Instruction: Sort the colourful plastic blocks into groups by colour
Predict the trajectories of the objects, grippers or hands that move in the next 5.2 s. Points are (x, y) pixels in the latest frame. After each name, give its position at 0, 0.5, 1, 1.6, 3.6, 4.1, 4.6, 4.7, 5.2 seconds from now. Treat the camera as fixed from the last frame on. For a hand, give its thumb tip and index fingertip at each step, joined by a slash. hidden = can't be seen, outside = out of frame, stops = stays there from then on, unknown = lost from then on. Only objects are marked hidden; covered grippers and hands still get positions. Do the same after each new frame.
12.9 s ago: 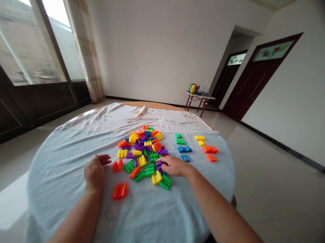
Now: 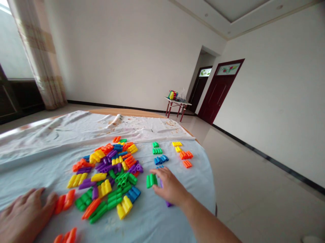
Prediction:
green plastic block: (152, 180) (163, 144) stops
yellow plastic block: (124, 207) (124, 207) (124, 207) (124, 207) (181, 140) hidden hidden hidden (181, 150)
right hand: (154, 186)/(149, 172) (166, 145)/(162, 141) (163, 145)/(158, 141) (128, 193)/(120, 186) (180, 144)/(180, 139) unknown

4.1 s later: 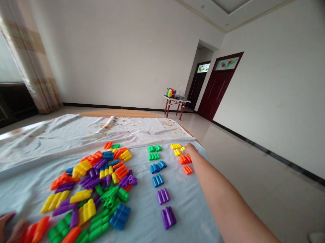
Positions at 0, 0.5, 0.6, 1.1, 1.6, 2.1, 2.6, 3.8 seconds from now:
blue plastic block: (120, 217) (120, 217) (120, 217) (121, 222) (125, 216) (168, 175) (161, 184) (168, 179)
orange plastic block: outside outside outside outside outside outside outside (124, 231)

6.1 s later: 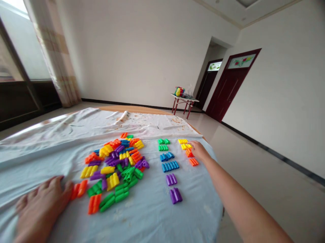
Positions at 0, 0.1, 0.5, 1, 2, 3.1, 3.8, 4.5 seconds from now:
purple plastic block: (142, 164) (142, 164) (142, 164) (142, 164) (142, 164) (142, 164) (141, 168) (132, 176)
green plastic block: (128, 174) (128, 174) (128, 174) (129, 180) (135, 186) (168, 148) stops
right hand: (193, 150)/(186, 144) (185, 148)/(178, 143) (136, 174)/(126, 171) (134, 180)/(127, 174) (131, 195)/(128, 186) (174, 149)/(167, 146) (143, 170)/(140, 163) (131, 181)/(128, 171)

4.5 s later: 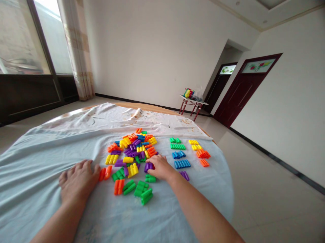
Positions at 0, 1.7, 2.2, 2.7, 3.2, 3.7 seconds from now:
purple plastic block: (149, 167) (191, 172) (198, 185) (198, 190) stops
right hand: (148, 171)/(146, 162) (195, 177)/(189, 167) (202, 192)/(192, 179) (194, 181)/(189, 169) (140, 204)/(138, 186) (142, 204)/(133, 192)

